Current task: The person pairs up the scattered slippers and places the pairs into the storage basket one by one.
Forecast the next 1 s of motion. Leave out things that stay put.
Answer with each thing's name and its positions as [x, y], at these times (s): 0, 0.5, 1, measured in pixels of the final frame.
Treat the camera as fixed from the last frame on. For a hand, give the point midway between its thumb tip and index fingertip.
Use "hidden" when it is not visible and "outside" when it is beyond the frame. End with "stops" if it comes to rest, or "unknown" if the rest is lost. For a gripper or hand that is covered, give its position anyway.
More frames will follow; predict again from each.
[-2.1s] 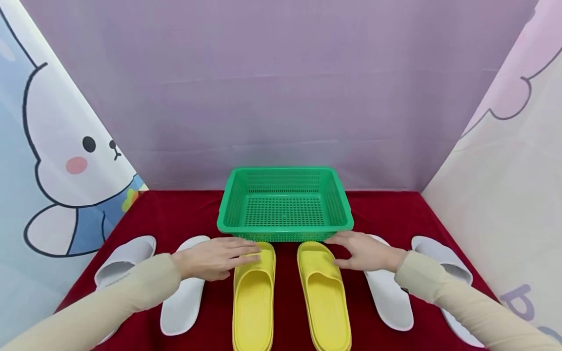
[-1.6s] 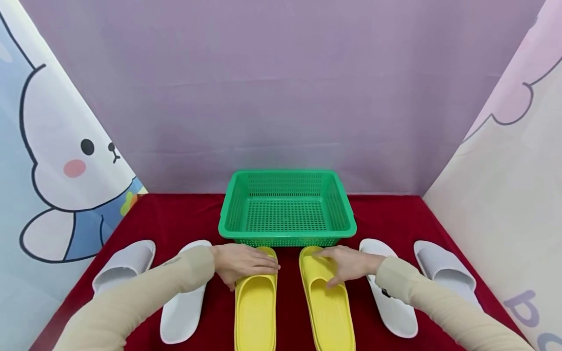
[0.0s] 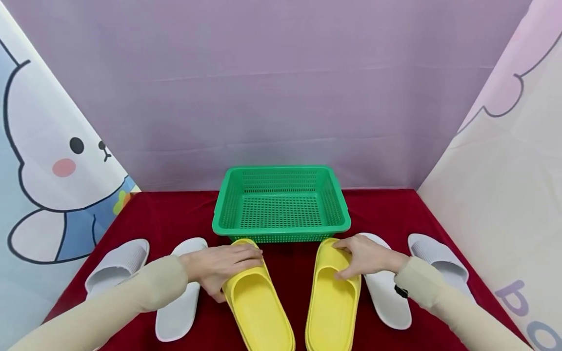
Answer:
yellow slipper: [257, 299] [254, 293] [249, 253]
yellow slipper: [335, 296] [356, 291] [354, 265]
left hand: [245, 283] [234, 276] [229, 245]
right hand: [332, 262] [356, 253] [358, 226]

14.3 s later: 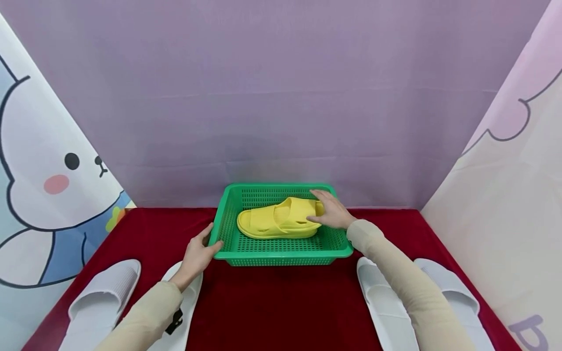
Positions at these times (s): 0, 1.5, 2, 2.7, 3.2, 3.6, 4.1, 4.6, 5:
white ribbed slipper: [184, 313] [184, 313] [184, 313] [172, 315] [174, 313] [174, 313] [177, 312] [186, 312] [199, 306]
white ribbed slipper: [385, 306] [385, 306] [385, 306] [388, 309] [387, 307] [387, 306] [386, 306] [385, 304] [383, 295]
left hand: [214, 231] [199, 232] [178, 276] [177, 283] [182, 290] [181, 291] [179, 295] [183, 294] [186, 290]
right hand: [306, 204] [344, 233] [372, 268] [382, 283] [376, 279] [376, 278] [377, 278] [381, 273] [383, 264]

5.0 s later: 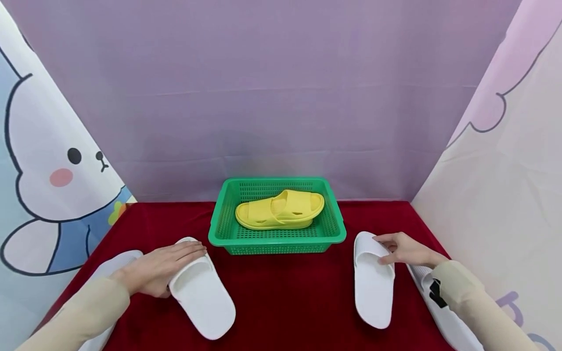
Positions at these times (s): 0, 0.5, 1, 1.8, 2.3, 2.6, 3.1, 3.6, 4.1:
white ribbed slipper: [200, 289] [206, 277] [212, 257] [224, 238] [229, 232] [231, 225] [239, 222] [249, 215] [254, 215]
white ribbed slipper: [374, 278] [375, 268] [371, 253] [358, 235] [357, 229] [353, 222] [341, 215] [333, 206] [323, 205]
left hand: [187, 277] [188, 267] [193, 251] [207, 238] [213, 233] [214, 226] [223, 223] [237, 215] [243, 215]
right hand: [374, 251] [378, 241] [382, 228] [376, 214] [377, 211] [375, 208] [363, 202] [355, 194] [344, 194]

